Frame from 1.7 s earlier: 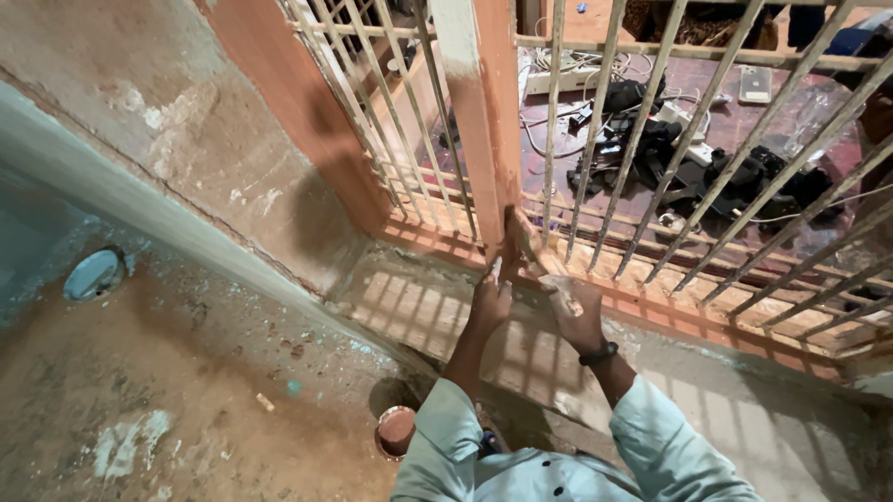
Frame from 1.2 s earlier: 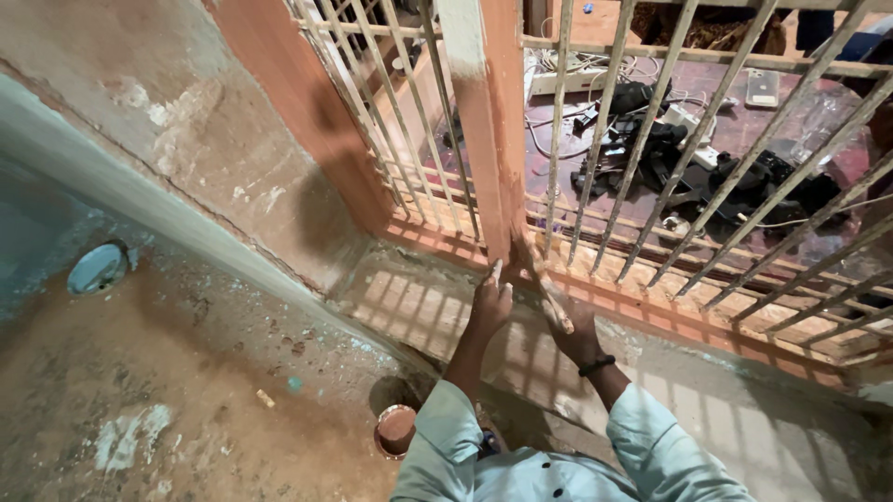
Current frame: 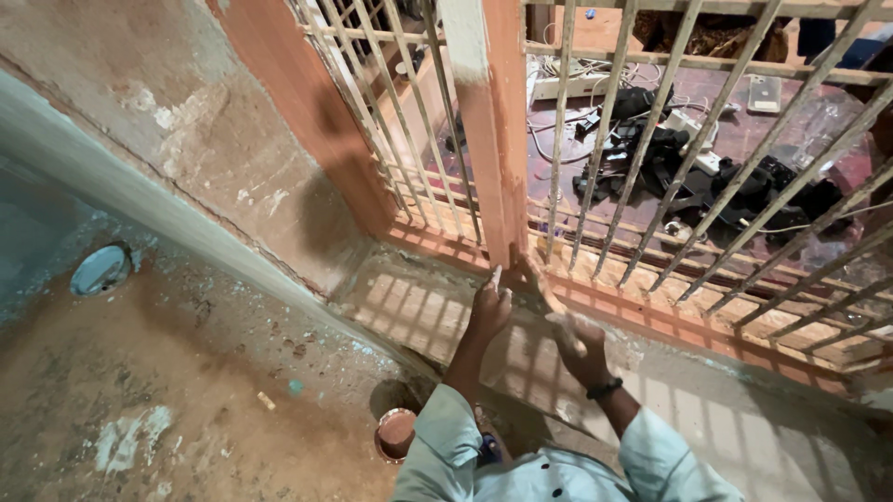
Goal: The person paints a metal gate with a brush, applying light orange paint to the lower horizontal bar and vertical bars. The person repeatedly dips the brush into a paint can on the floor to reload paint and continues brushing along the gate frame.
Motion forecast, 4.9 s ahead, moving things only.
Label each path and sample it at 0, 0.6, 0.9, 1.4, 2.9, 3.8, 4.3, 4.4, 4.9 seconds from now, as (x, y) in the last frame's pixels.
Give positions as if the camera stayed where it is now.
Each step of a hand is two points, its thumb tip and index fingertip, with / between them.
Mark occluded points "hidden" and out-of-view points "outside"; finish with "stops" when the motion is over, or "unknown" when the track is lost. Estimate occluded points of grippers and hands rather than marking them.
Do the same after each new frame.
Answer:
left hand: (508, 288)/(499, 263) (509, 286)/(500, 262) (511, 285)/(505, 261) (500, 288)/(489, 266) (502, 292)/(494, 276) (498, 296)/(487, 272) (493, 295)/(485, 278) (493, 295)/(486, 277) (501, 298)/(496, 290)
right hand: (556, 325)/(552, 317) (559, 321)/(557, 316) (549, 314)/(542, 308) (565, 324)/(565, 315) (577, 302)/(569, 295) (558, 301)/(550, 296) (564, 304)/(559, 297) (559, 299)/(553, 292) (581, 307)/(576, 297)

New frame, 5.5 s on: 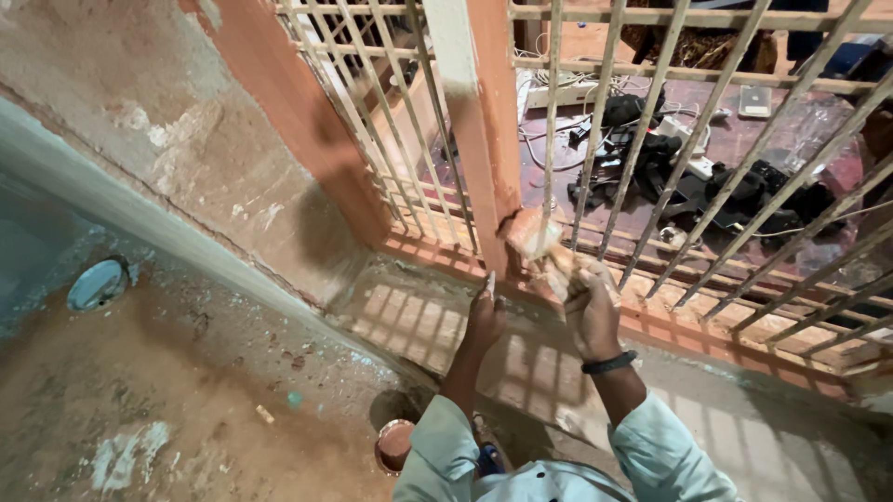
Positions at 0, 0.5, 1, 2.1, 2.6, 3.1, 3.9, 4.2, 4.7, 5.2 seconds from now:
wide wooden-handled paint brush: (548, 247) (551, 276) (549, 259) (543, 257) (531, 281) (542, 273) (505, 276) (517, 291) (543, 254) (553, 257)
left hand: (499, 296)/(492, 270) (501, 293)/(492, 268) (499, 294)/(491, 267) (501, 296)/(490, 271) (508, 304)/(497, 278) (513, 314)/(498, 287) (495, 318)/(495, 294) (498, 318)/(491, 288) stops
right hand: (585, 271)/(584, 268) (585, 291)/(582, 291) (581, 278)/(577, 279) (569, 300)/(564, 281) (544, 320)/(540, 304) (568, 310)/(564, 289) (502, 313)/(501, 287) (526, 338)/(524, 318) (568, 286)/(562, 289) (580, 275)/(578, 279)

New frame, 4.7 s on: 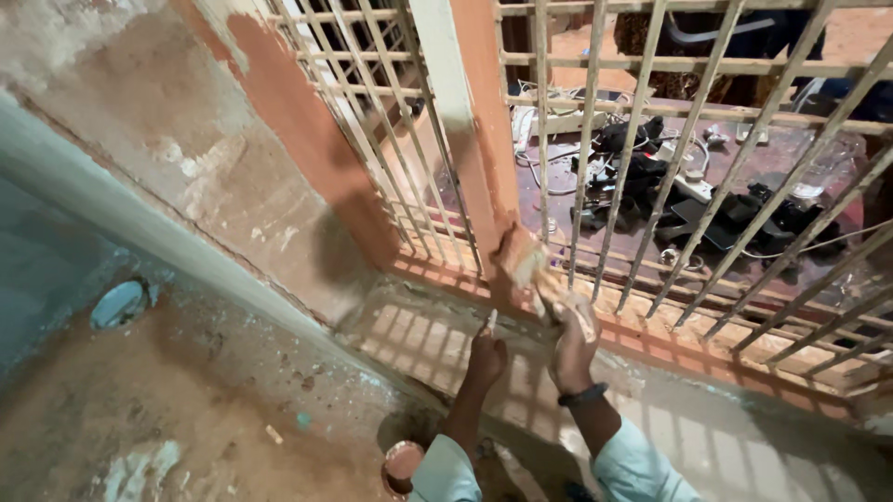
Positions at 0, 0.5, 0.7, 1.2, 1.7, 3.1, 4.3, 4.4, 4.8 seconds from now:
wide wooden-handled paint brush: (540, 276) (551, 279) (553, 295) (551, 245) (552, 291) (553, 256) (554, 217) (553, 220) (542, 281)
left hand: (500, 338)/(496, 311) (504, 340)/(492, 315) (501, 340)/(489, 314) (502, 330)/(499, 315) (505, 326)/(492, 298) (479, 270)/(476, 257) (480, 260)/(478, 243) (479, 262)/(474, 237) (483, 263)/(473, 235)
right hand: (564, 307)/(558, 310) (577, 297)/(575, 301) (579, 320)/(566, 319) (595, 283)/(585, 271) (588, 293)/(583, 297) (590, 274)/(586, 266) (591, 265)/(578, 253) (581, 272)/(571, 264) (553, 317)/(550, 303)

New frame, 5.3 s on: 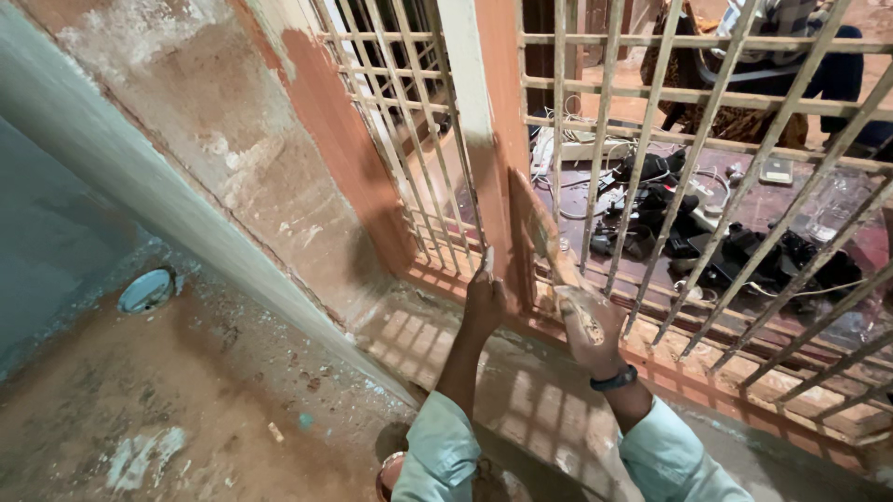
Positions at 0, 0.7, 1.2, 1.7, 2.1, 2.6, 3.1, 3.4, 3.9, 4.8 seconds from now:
wide wooden-handled paint brush: (555, 255) (555, 280) (538, 287) (551, 282) (573, 235) (567, 307) (574, 243) (561, 294) (563, 285) (571, 340)
left hand: (493, 281)/(489, 251) (499, 281)/(491, 254) (492, 286)/(498, 272) (491, 288)/(485, 260) (489, 292)/(486, 268) (495, 289)/(489, 264) (491, 294)/(487, 274) (492, 294)/(487, 268) (494, 298)/(490, 272) (494, 305)/(494, 288)
right hand: (568, 301)/(560, 289) (568, 314)/(566, 302) (555, 328)/(546, 314) (568, 305)/(565, 293) (613, 272)/(606, 259) (604, 326)/(598, 324) (617, 278)/(610, 263) (605, 312)/(595, 308) (600, 307)/(590, 296) (601, 354)/(596, 349)

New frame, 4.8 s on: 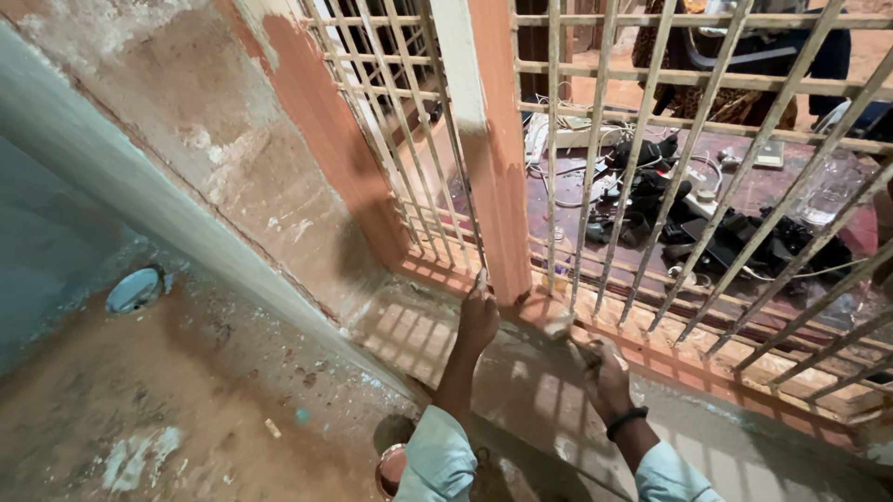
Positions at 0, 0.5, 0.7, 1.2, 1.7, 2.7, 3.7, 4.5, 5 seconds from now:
wide wooden-handled paint brush: (567, 328) (566, 291) (572, 310) (557, 272) (565, 310) (561, 314) (572, 280) (554, 308) (571, 293)
left hand: (489, 296)/(489, 278) (487, 295)/(482, 271) (487, 302)/(483, 275) (490, 297)/(489, 279) (487, 302)/(482, 276) (495, 305)/(487, 279) (498, 304)/(492, 279) (501, 306)/(496, 282) (511, 303)/(506, 282)
right hand: (597, 341)/(592, 336) (608, 320)/(600, 312) (601, 327)/(601, 327) (581, 303)/(574, 297) (585, 326)/(574, 319) (588, 333)/(582, 331) (615, 321)/(613, 321) (578, 317)/(572, 321) (613, 320)/(610, 322)

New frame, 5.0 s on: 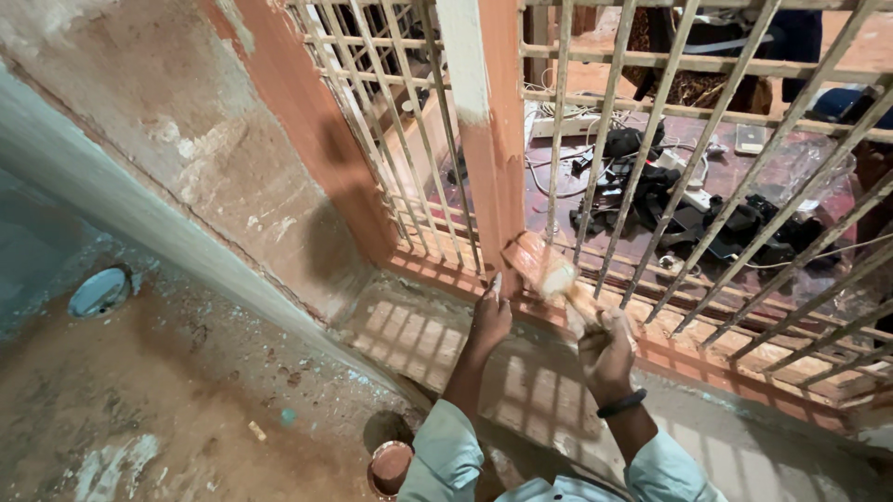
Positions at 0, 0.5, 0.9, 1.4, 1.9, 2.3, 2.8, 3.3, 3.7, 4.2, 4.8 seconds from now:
wide wooden-handled paint brush: (567, 286) (552, 278) (572, 237) (553, 208) (554, 214) (545, 241) (537, 242) (547, 200) (535, 238) (551, 221) (550, 190)
left hand: (504, 297)/(499, 275) (494, 297)/(489, 276) (472, 272)/(469, 249) (462, 164)/(463, 121) (455, 167)/(473, 113) (457, 167)/(479, 116) (456, 170)/(473, 123) (462, 176)/(473, 119) (465, 174)/(470, 128) (459, 183)/(463, 116) (471, 188)/(476, 118)
right hand: (609, 312)/(607, 314) (592, 303)/(589, 298) (600, 284)/(594, 282) (583, 270)/(578, 263) (571, 270)/(568, 261) (564, 285)/(558, 273) (552, 285)/(549, 266) (558, 250)/(554, 234) (549, 274)/(546, 257) (563, 267)/(560, 248) (563, 228)/(565, 209)

